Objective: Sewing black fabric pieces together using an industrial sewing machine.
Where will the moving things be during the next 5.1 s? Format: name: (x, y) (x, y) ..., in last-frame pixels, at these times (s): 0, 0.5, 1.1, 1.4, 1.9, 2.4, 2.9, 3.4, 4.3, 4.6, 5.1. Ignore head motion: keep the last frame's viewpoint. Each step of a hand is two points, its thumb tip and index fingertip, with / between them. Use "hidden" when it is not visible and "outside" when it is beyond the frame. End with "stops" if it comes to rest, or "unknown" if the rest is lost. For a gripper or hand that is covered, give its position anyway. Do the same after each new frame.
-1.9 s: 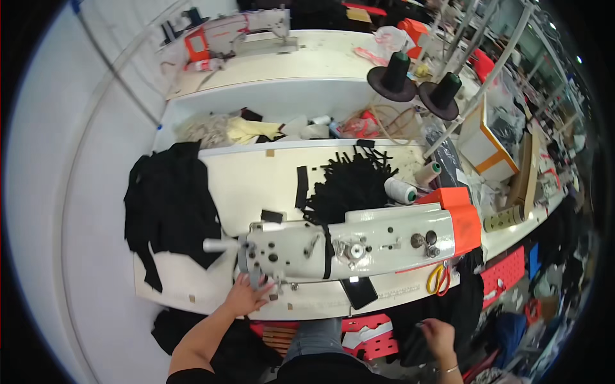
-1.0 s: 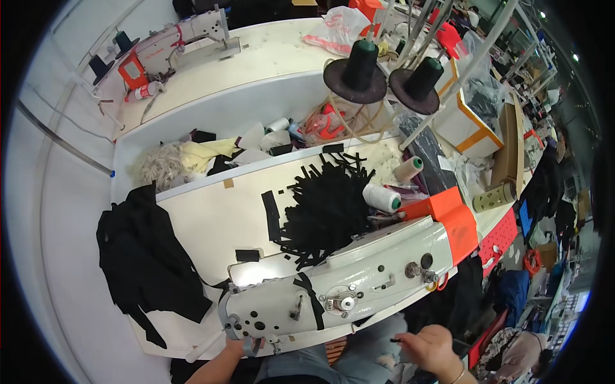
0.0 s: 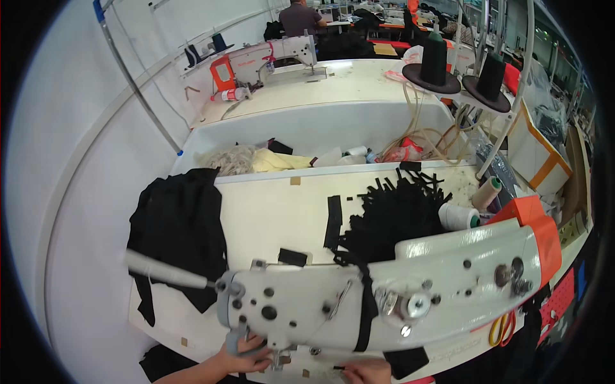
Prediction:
black thread bobbin: (338, 368) (355, 351) (325, 365) (330, 364) hidden hidden hidden hidden hidden hidden hidden
metal bobbin case: hidden (316, 345) (325, 358) (327, 364) (323, 361) (313, 366) (290, 372) (297, 383) (135, 347) outside hidden
left hand: (268, 364)/(275, 347) (303, 361)/(311, 352) (317, 357)/(329, 351) (317, 358)/(333, 354) (319, 359)/(330, 352) (304, 364)/(317, 357) (285, 370)/(294, 363) outside (133, 348)/(129, 342) outside (286, 321)/(289, 311)
right hand: (343, 371)/(347, 365) (357, 356)/(361, 350) (338, 372)/(329, 366) (350, 377)/(331, 369) (337, 373)/(330, 367) (323, 366)/(326, 363) (353, 360)/(357, 346) (302, 383)/outside outside (322, 376)/(320, 366) (325, 369)/(320, 361)

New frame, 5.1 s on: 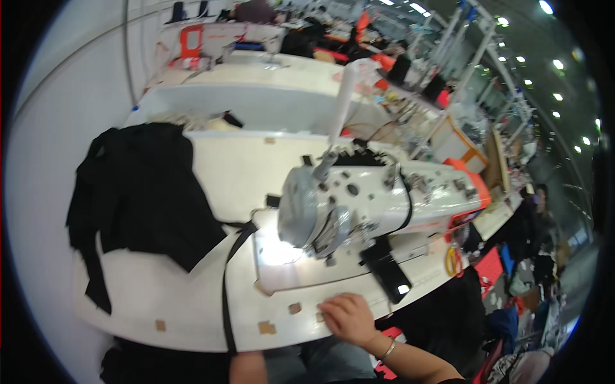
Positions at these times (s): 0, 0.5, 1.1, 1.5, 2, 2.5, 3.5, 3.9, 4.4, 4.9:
black garment: (142, 192) (142, 192) (142, 192) (142, 192) (142, 192) (142, 192) (163, 252) (159, 235) (155, 226) (156, 230)
long black zipper tape: (225, 293) (225, 293) (225, 293) (225, 293) (225, 293) (250, 334) (266, 343) (249, 320) (249, 320) (222, 331)
left hand: (253, 289)/(251, 281) (264, 271)/(259, 266) (261, 284)/(254, 279) (260, 289)/(253, 285) (286, 349)/(282, 342) (233, 361)/(238, 361) (207, 330)/(196, 293) (210, 267)/(215, 255) (224, 262)/(227, 254) (236, 245)/(247, 229)
right hand: (326, 316)/(322, 306) (326, 316)/(324, 307) (338, 320)/(329, 312) (340, 320)/(330, 311) (263, 297)/(240, 278) (261, 333)/(260, 331) (337, 376)/(330, 369) (346, 355)/(342, 349) (295, 324)/(284, 308) (213, 306)/(212, 299)

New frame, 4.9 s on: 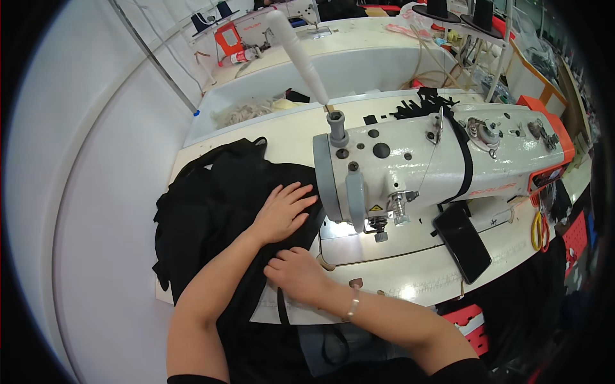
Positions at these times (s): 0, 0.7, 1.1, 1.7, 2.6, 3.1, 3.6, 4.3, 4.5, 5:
black garment: (226, 216) (246, 252) (244, 249) (249, 249) (247, 245) stops
long black zipper tape: (282, 305) (358, 292) (355, 294) (359, 290) (360, 287) (362, 287) (362, 286) (368, 287) stops
left hand: (305, 220)/(315, 202) (328, 248)/(340, 234) (333, 247)/(339, 233) (341, 246)/(346, 237) (343, 250)/(350, 233) stops
right hand: (278, 282)/(277, 275) (361, 274)/(344, 261) (355, 267)/(345, 258) (363, 258)/(360, 254) (369, 257)/(362, 242) (371, 250)/(365, 245) (367, 248)/(358, 243) (366, 241)/(366, 235) stops

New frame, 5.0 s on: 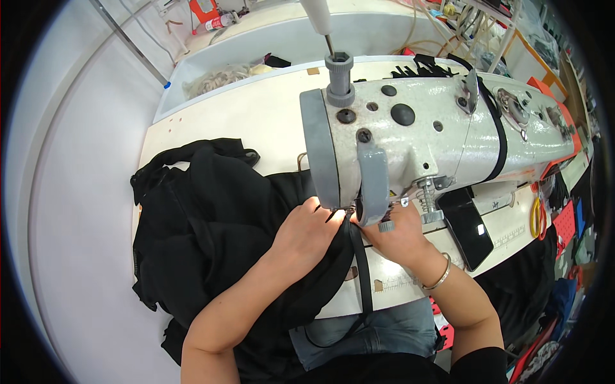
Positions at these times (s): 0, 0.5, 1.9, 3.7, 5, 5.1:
black garment: (223, 230) (225, 234) (237, 249) (221, 229) (245, 246) (245, 251)
long black zipper tape: (364, 274) (354, 255) (361, 262) (367, 270) (366, 271) (362, 276)
left hand: (330, 231)/(341, 213) (328, 226)/(340, 206) (289, 295)/(291, 285) (273, 224)/(261, 204) (298, 330)/(287, 310) (305, 317)/(299, 302)
right hand: (360, 223)/(362, 216) (331, 310)/(308, 300) (339, 308)/(338, 300) (266, 298)/(255, 280) (374, 306)/(369, 293) (370, 321)/(370, 304)

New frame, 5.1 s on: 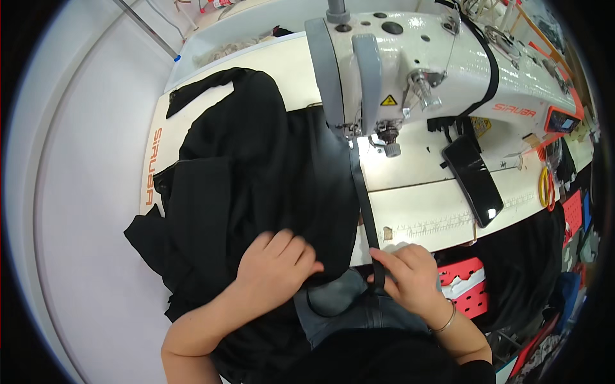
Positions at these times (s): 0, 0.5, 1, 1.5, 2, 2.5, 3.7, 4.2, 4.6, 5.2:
black garment: (252, 197) (254, 205) (254, 211) (253, 210) (251, 207) (251, 206) (252, 201) (251, 188) (253, 185) (250, 183)
long black zipper tape: (371, 228) (347, 247) (339, 259) (340, 259) (344, 250) (344, 249) (360, 237) (366, 235) (368, 231) (369, 224)
left hand: (311, 270)/(305, 252) (329, 282)/(325, 264) (323, 308)/(311, 291) (316, 305)/(325, 293) (326, 307)/(335, 295) (327, 300)/(335, 294) (354, 294)/(354, 273) (337, 190)/(348, 175) (339, 183)/(353, 163) (337, 175)/(347, 158)
right hand: (379, 277)/(379, 256) (344, 318)/(341, 301) (333, 286)/(336, 266) (332, 292)/(328, 290) (341, 283)/(331, 287) (346, 290)/(338, 288) (371, 285)/(362, 277) (380, 289)/(369, 281) (385, 288)/(374, 282) (386, 278)/(374, 270)

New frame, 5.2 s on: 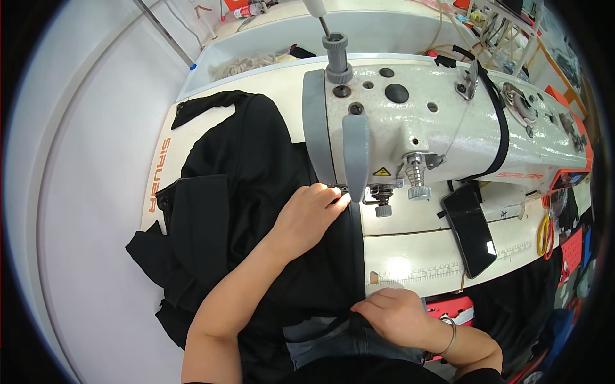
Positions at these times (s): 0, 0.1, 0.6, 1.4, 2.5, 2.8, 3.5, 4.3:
black garment: (248, 213) (247, 211) (246, 206) (246, 209) (243, 201) (240, 198) (247, 209) (250, 200)
long black zipper tape: (358, 264) (358, 263) (356, 257) (358, 258) (361, 254) (356, 246) (358, 259) (356, 257)
left hand: (333, 214)/(345, 197) (332, 212)/(344, 197) (330, 208)/(341, 198) (321, 233)/(332, 218) (329, 217)/(343, 202) (327, 203)/(341, 192) (285, 300)/(291, 285) (342, 284)/(326, 260)
right hand: (368, 317)/(357, 309) (368, 315)/(357, 305) (365, 297)/(356, 290) (367, 291)/(361, 284) (372, 281)/(362, 274) (366, 268)/(357, 262) (364, 262)/(359, 257) (365, 273)/(355, 264)

